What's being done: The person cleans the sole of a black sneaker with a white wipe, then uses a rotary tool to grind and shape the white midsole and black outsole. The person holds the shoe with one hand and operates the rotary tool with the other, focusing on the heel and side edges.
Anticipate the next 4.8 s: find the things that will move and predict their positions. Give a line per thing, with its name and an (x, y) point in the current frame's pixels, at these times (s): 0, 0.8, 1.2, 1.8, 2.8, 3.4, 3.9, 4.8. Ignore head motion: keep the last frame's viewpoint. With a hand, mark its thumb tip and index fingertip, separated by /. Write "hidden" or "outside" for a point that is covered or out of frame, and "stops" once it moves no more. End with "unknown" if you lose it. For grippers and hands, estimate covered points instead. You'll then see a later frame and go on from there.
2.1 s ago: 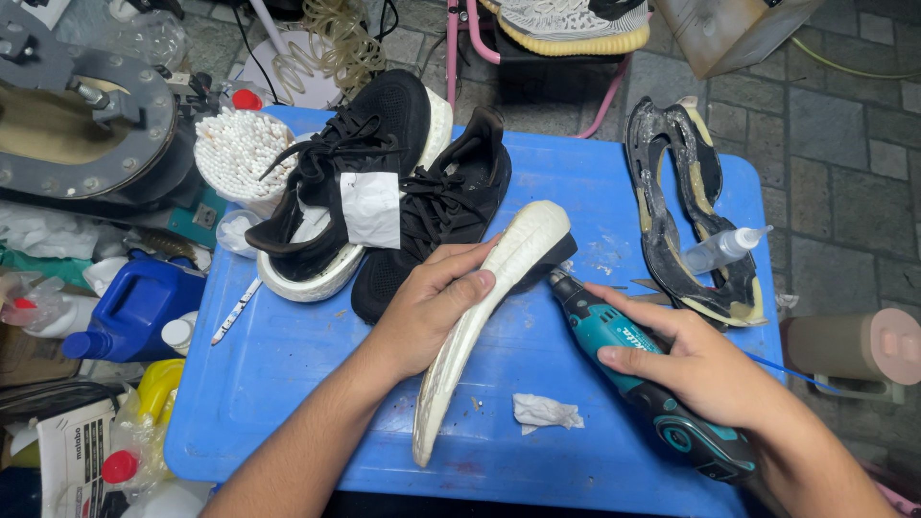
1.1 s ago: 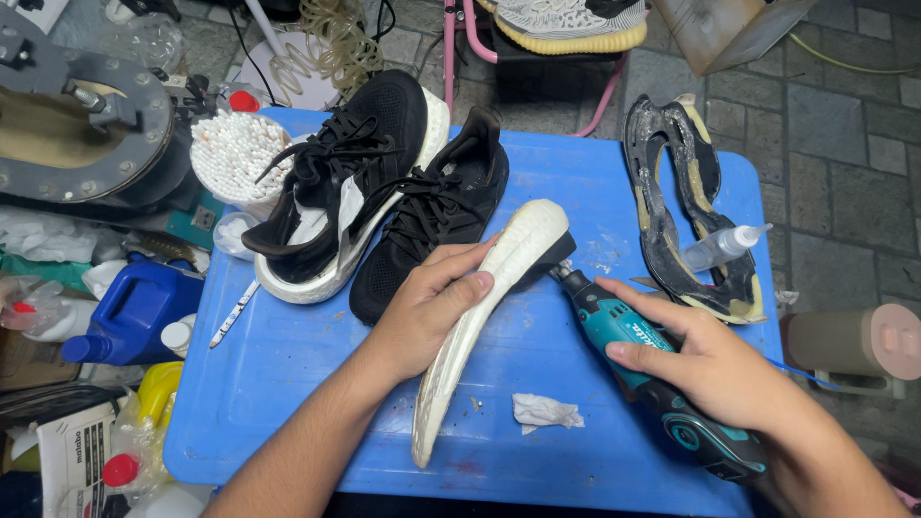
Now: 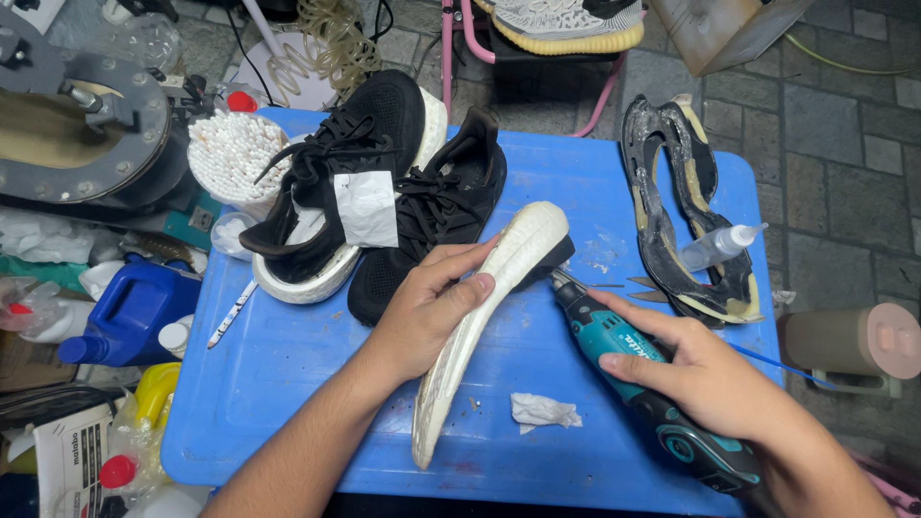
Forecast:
white shoe midsole with black heel piece: (468, 321) (468, 322) (471, 320) (470, 321) (473, 322) (467, 314) (447, 333) (466, 327)
teal and black rotary tool: (648, 384) (638, 393) (655, 377) (647, 379) (648, 385) (638, 408) (639, 425) (635, 380)
left hand: (488, 282)/(502, 245) (486, 282)/(501, 245) (489, 283)/(503, 246) (491, 286)/(502, 248) (492, 285)/(503, 247) (445, 267)/(494, 234) (448, 264)/(505, 267) (489, 284)/(499, 221)
right hand: (604, 365)/(585, 292) (597, 371)/(579, 299) (613, 359)/(593, 287) (606, 364)/(586, 296) (603, 370)/(587, 299) (645, 416)/(610, 328) (646, 436)/(621, 344) (607, 354)/(574, 315)

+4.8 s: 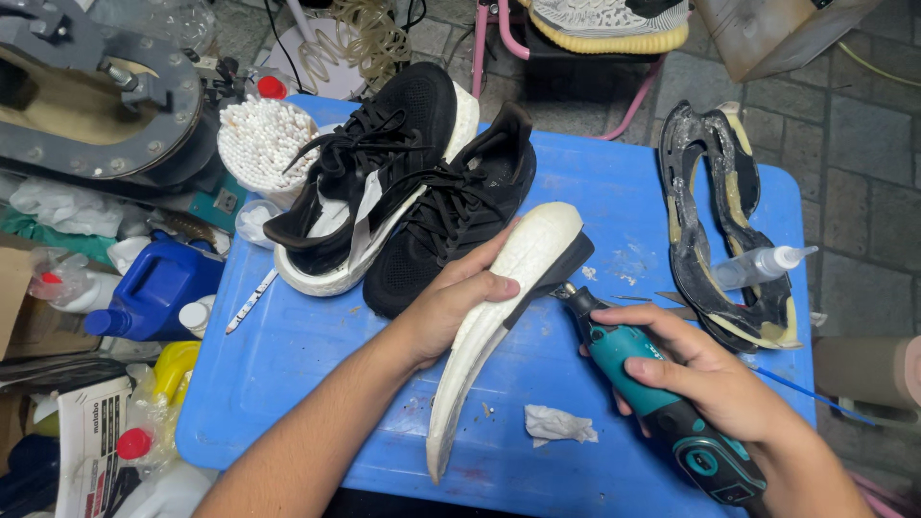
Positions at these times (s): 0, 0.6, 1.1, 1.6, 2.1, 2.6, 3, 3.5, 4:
white shoe midsole with black heel piece: (485, 328) (490, 328) (487, 326) (485, 324) (485, 323) (484, 322) (449, 315) (467, 342) (500, 362)
teal and black rotary tool: (656, 396) (651, 399) (652, 396) (652, 393) (654, 392) (654, 394) (689, 394) (713, 364) (667, 330)
left hand: (512, 287)/(525, 222) (523, 291)/(521, 222) (519, 289)/(524, 222) (518, 288)/(523, 222) (519, 286)/(525, 221) (519, 282)/(524, 220) (455, 254)/(490, 204) (501, 289)/(519, 241) (554, 356)/(562, 313)
right hand: (629, 367)/(596, 323) (633, 361)/(595, 333) (631, 361)/(591, 332) (626, 358)/(589, 330) (625, 360)/(589, 333) (626, 364)/(590, 335) (676, 375)/(635, 336) (726, 353)/(725, 279) (683, 305)/(696, 243)

